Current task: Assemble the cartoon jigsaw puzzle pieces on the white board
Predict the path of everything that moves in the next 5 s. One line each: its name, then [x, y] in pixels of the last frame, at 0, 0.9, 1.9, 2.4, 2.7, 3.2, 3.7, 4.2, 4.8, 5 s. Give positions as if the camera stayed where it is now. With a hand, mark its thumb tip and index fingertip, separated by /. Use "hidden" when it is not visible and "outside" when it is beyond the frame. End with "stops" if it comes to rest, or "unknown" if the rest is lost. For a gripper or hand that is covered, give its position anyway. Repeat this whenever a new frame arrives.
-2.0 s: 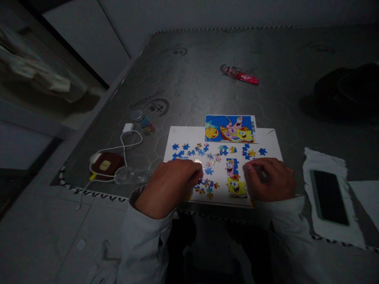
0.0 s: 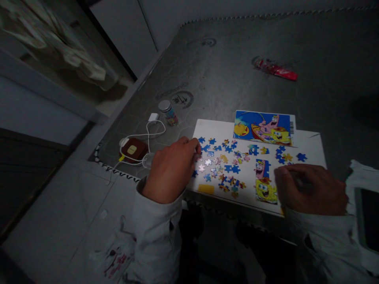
left hand: [193, 155]/[196, 154] [191, 154]/[199, 154] [207, 168]/[207, 164] [207, 172]/[205, 168] [209, 171]/[204, 167] [213, 168]/[206, 166] [212, 170]/[206, 166] [214, 160]/[204, 161] [217, 158]/[208, 159] [223, 163]/[212, 165]

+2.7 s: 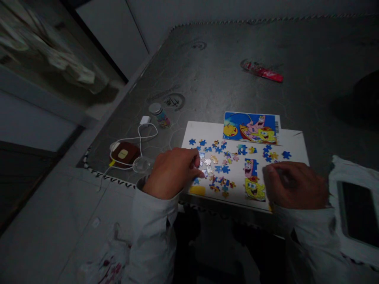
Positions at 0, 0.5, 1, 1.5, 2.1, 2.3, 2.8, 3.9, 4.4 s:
left hand: [200, 172]/[195, 169] [204, 170]/[197, 168] [204, 172]/[197, 168] [205, 161]/[195, 163] [208, 159]/[199, 161] [214, 164]/[203, 166] [212, 166]/[203, 167] [218, 163]/[208, 163] [216, 168]/[219, 165]

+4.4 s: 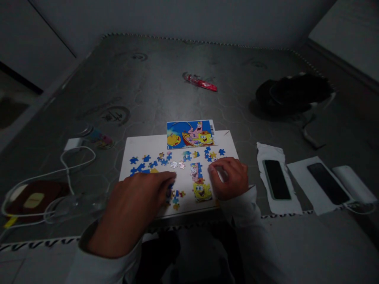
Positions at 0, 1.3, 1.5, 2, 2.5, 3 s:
left hand: [164, 182]/[170, 177] [121, 182]/[133, 174] [119, 184]/[133, 175] [116, 181]/[130, 173] [131, 176]/[134, 167] [131, 178]/[133, 175]

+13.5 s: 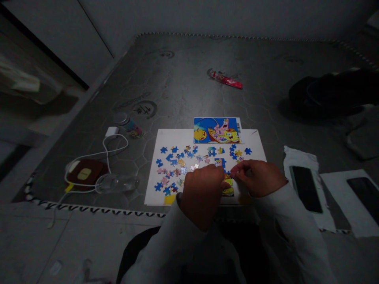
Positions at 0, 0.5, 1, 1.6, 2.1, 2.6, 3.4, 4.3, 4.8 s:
blue jigsaw piece: [170, 157] [170, 157] [170, 157] hidden hidden [170, 158] [170, 155] [219, 162] [224, 163]
left hand: [225, 184]/[219, 181] [205, 172]/[200, 171] [188, 165]/[186, 169] [167, 159]/[173, 155] [166, 156]/[168, 156] [166, 164]/[169, 161] [165, 157]/[166, 157] [210, 166]/[214, 168] [216, 168]/[219, 165]
right hand: [234, 174]/[232, 175] [248, 149]/[249, 152] [253, 153]/[251, 148] [237, 157]/[234, 153] [236, 156]/[235, 154] [236, 158]/[235, 156] [235, 157]/[235, 157] [225, 162]/[222, 165] [227, 164]/[229, 169]

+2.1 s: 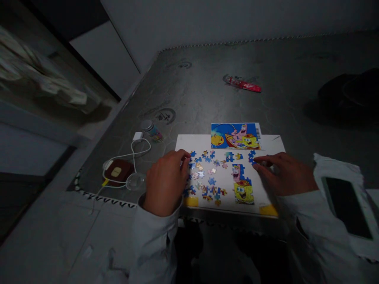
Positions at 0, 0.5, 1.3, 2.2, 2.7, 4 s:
blue jigsaw piece: hidden [189, 161] [189, 159] [238, 167] [243, 169] [243, 167]
left hand: [186, 160]/[188, 159] [186, 167]/[188, 164] [185, 160]/[185, 160] [229, 172]/[233, 173] [234, 173]/[237, 170] [238, 181]/[240, 177]
right hand: [256, 162]/[254, 160] [256, 164]/[254, 162] [255, 163]/[254, 163] [244, 168]/[241, 171] [246, 171]/[248, 175] [249, 165]/[251, 169]

